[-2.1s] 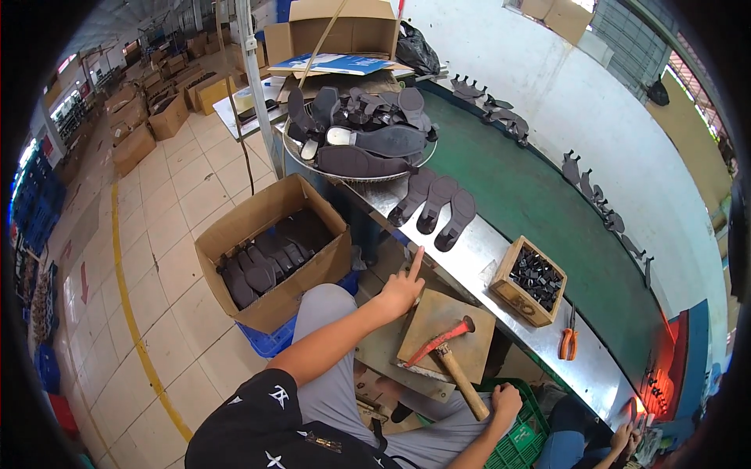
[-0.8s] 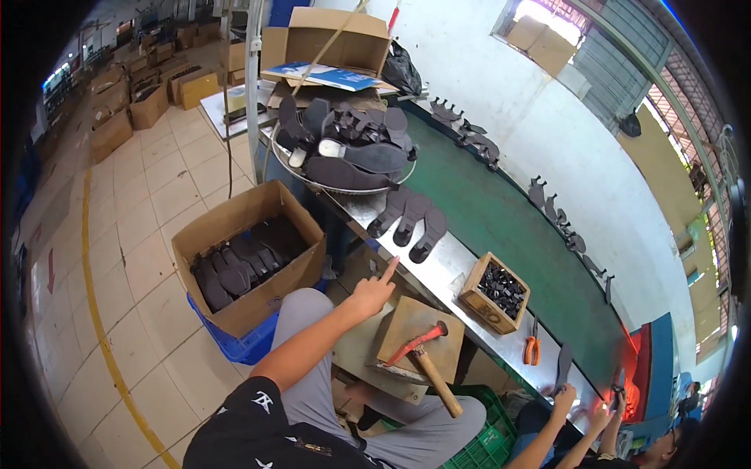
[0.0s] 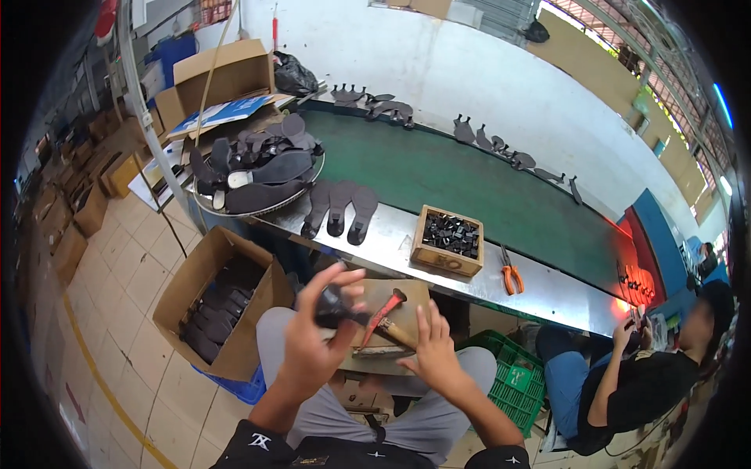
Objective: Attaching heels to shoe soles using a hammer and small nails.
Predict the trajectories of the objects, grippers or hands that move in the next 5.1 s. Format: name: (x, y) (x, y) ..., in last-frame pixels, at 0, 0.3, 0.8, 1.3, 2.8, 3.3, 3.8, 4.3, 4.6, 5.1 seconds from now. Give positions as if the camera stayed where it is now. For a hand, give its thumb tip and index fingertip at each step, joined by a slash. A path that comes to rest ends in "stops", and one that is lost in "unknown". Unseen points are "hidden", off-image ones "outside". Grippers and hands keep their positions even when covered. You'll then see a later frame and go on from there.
red-headed hammer with wooden handle: (399, 334) (422, 351) (512, 395) (503, 381) (477, 331) (430, 296) (414, 295) (446, 307) (431, 319) (444, 315)
dark heeled shoe sole: (334, 308) (380, 359) (391, 330) (391, 330) (391, 330) (394, 344) stops
small black heel tip with pin: hidden hidden hidden hidden (437, 329) (403, 294) (389, 296) (402, 295) stops
left hand: (359, 311)/(339, 268) (398, 304)/(399, 279) (434, 233)/(432, 231) (432, 239)/(429, 237) (404, 302)/(389, 263) (402, 302)/(401, 289) (399, 306)/(403, 289) (403, 304)/(399, 294) (402, 302)/(401, 292) (400, 312)/(399, 284)
right hand: (412, 351)/(421, 308) (437, 377)/(443, 354) (498, 391)/(488, 387) (491, 374)/(479, 373) (444, 340)/(442, 331) (414, 300)/(415, 290) (412, 307)/(410, 294) (437, 319)/(434, 305) (428, 331)/(430, 311) (434, 333)/(438, 311)

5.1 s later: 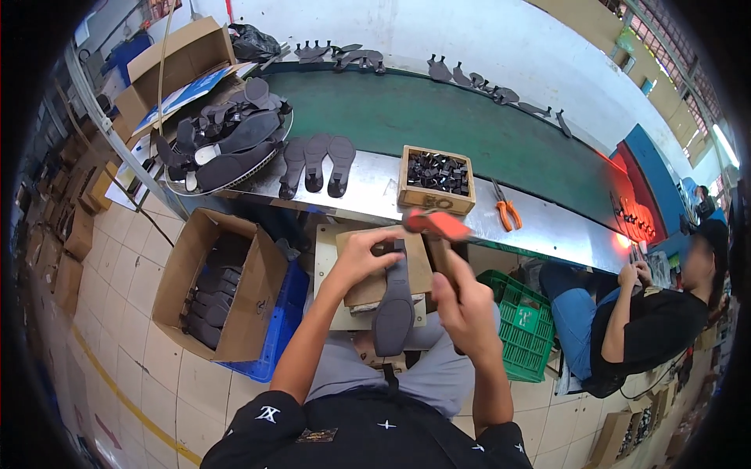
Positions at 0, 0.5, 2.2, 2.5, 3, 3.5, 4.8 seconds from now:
red-headed hammer with wooden handle: (446, 258) (487, 277) (397, 282) (397, 282) (397, 282) (396, 281) (387, 292)
dark heeled shoe sole: (394, 300) (397, 302) (403, 358) (360, 127) (370, 165) (364, 165) (364, 165)
small black heel tip with pin: (398, 245) (398, 247) (401, 291) (317, 128) hidden hidden (363, 183)
left hand: (399, 260)/(395, 230) (400, 274)/(371, 209) (402, 315)/(393, 316) (332, 126)/(320, 134) (367, 194)/(354, 181) (378, 227)/(372, 232) (374, 230)/(371, 233)
right hand: (437, 278)/(438, 253) (450, 296)/(462, 266) (469, 335)/(460, 323) (490, 312)/(477, 321) (459, 327)/(449, 332) (440, 255)/(432, 242) (406, 318)/(432, 286)

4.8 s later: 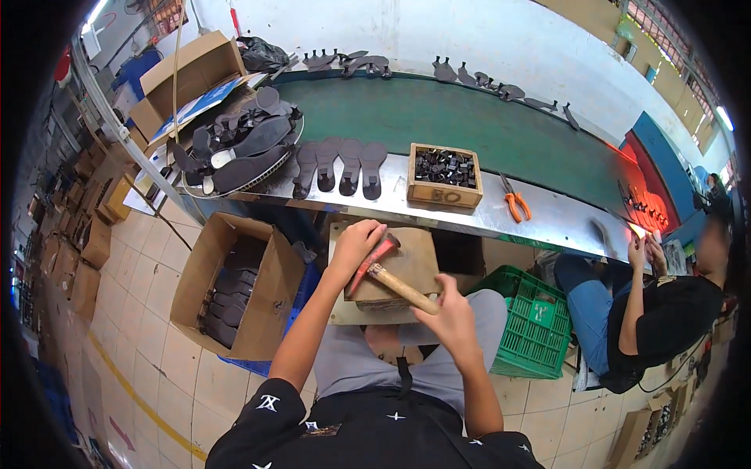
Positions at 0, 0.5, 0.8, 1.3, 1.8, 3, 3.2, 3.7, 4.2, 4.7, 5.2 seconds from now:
red-headed hammer with wooden handle: (395, 284) (443, 271) (467, 272) (491, 313) (470, 292) (454, 287) (454, 289) (461, 286) (474, 286) (532, 257) (469, 235)
dark heeled shoe sole: hidden hidden hidden hidden (560, 207) (429, 263) (394, 273) stops
small black heel tip with pin: hidden hidden hidden hidden hidden hidden hidden hidden (439, 164) (452, 257) (427, 246)
left hand: (384, 228)/(381, 231) (380, 224)/(378, 230) (359, 180)/(372, 179) (438, 208)/(431, 212) (453, 214)/(450, 212) (431, 197)/(436, 197) (395, 219)/(392, 214) (440, 163)/(434, 160) (442, 166)/(437, 167) (444, 262)/(450, 269) (411, 241)/(401, 227)
right hand: (416, 311)/(441, 279) (436, 314)/(432, 306) (443, 300)/(442, 304) (475, 293)/(468, 301) (454, 288)/(450, 295) (433, 287)/(430, 294) (434, 291)/(432, 298) (441, 292)/(437, 300) (453, 288)/(447, 291) (479, 266)/(481, 248) (435, 253)/(436, 245)

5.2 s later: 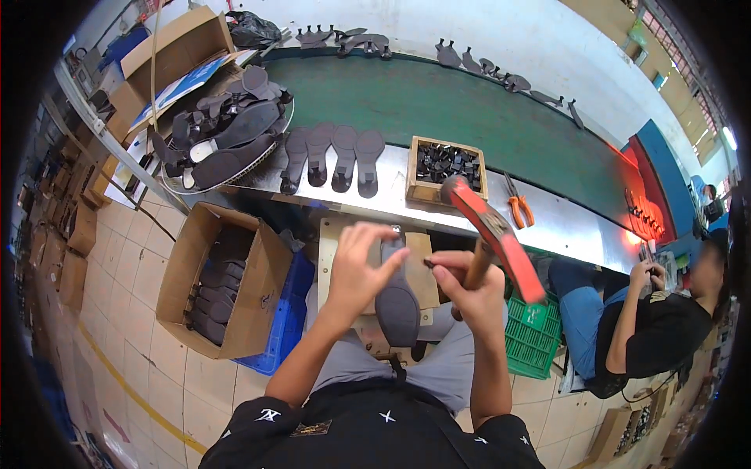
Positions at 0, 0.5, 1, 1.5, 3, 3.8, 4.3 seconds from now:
red-headed hammer with wooden handle: (480, 263) (418, 231) (396, 249) (442, 272) (426, 256) (403, 284) (403, 284)
dark heeled shoe sole: (395, 291) (398, 305) (400, 310) (398, 308) (404, 356) (420, 408) (420, 415)
small black heel tip with pin: (428, 264) (393, 246) (393, 250) (392, 254) (411, 313) (441, 369) (439, 376)
left hand: (409, 254)/(399, 237) (394, 255)/(389, 243) (392, 266)/(387, 248) (390, 265)/(389, 251) (400, 325)/(401, 311) (436, 379)/(445, 398) (435, 391)/(446, 410)
right hand: (437, 273)/(438, 262) (403, 248)/(403, 239) (405, 260)/(403, 248) (436, 299)/(437, 275) (429, 275)/(435, 249) (466, 365)/(419, 369) (469, 363)/(425, 379)

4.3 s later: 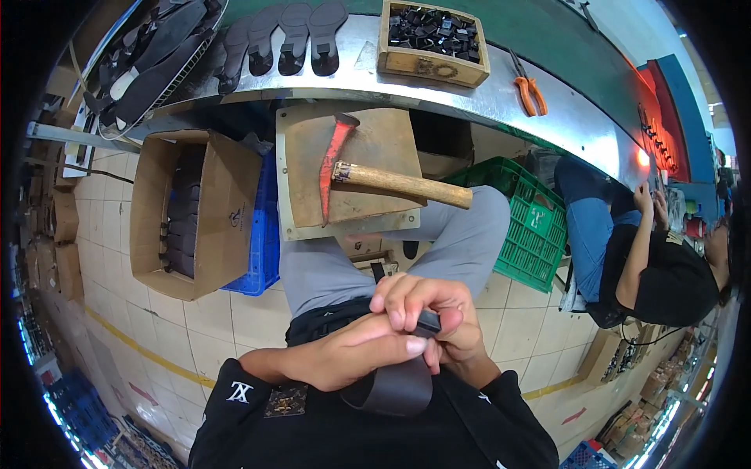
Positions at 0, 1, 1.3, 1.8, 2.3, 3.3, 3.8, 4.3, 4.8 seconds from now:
dark heeled shoe sole: (401, 375) (415, 338) (319, 22) (358, 23) (355, 20) (361, 23) stops
dark heeled shoe sole: hidden hidden hidden hidden hidden hidden hidden (590, 120) (573, 110)
small black heel tip with pin: (428, 320) (421, 269) (190, 29) (342, 29) (350, 34) (366, 46) stops
left hand: (421, 347)/(436, 367) (422, 294)/(443, 289) (215, 24)/(238, 23) (361, 39)/(337, 32) (366, 55)/(360, 24) (403, 116)/(400, 125) (401, 115)/(396, 125) (402, 114)/(399, 128) (401, 90)/(405, 101)
right hand: (470, 320)/(406, 329) (453, 248)/(416, 249) (444, 256)/(432, 255) (468, 248)/(456, 241) (445, 222)/(439, 226) (395, 219)/(394, 214) (394, 217)/(398, 215) (448, 185)/(450, 187) (575, 123)/(577, 126)

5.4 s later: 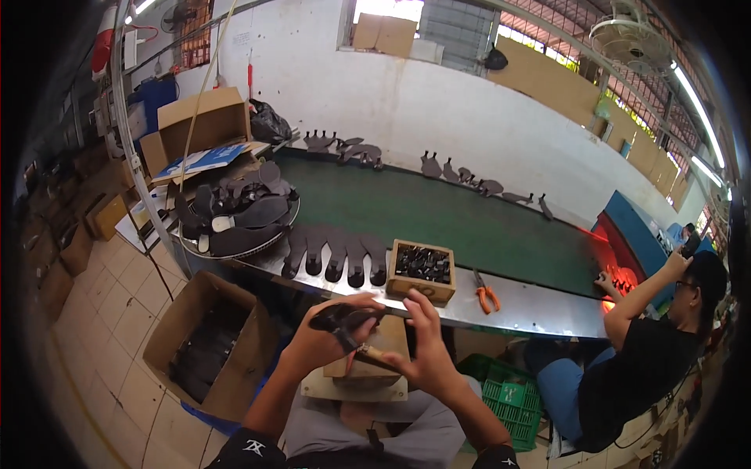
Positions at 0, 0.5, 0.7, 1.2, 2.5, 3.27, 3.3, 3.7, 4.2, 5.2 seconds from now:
red-headed hammer with wooden handle: (375, 356) (451, 400) (469, 445) (479, 435) (478, 374) (450, 350) (445, 347) (395, 316) (380, 326) (416, 337)
dark heeled shoe sole: (356, 318) (376, 355) (379, 360) (377, 353) (377, 353) (377, 353) (377, 353) (373, 372) stops
small black heel tip with pin: hidden hidden hidden hidden (422, 362) (409, 339) (407, 334) (375, 324) stops
left hand: (370, 327)/(376, 312) (377, 327)/(369, 303) (377, 322)/(376, 298) (394, 256)/(393, 254) (408, 376)/(415, 358) (391, 337)/(387, 315) (390, 325)/(383, 300) (375, 334)/(372, 322) (375, 334)/(371, 323) (376, 343)/(369, 307)
right hand: (382, 354)/(410, 299) (444, 417)/(447, 404) (452, 436)/(456, 430) (468, 423)/(463, 435) (426, 377)/(429, 360) (414, 352)/(416, 343) (413, 345)/(414, 337) (386, 323)/(386, 317) (383, 333)/(382, 318) (413, 350)/(414, 331)

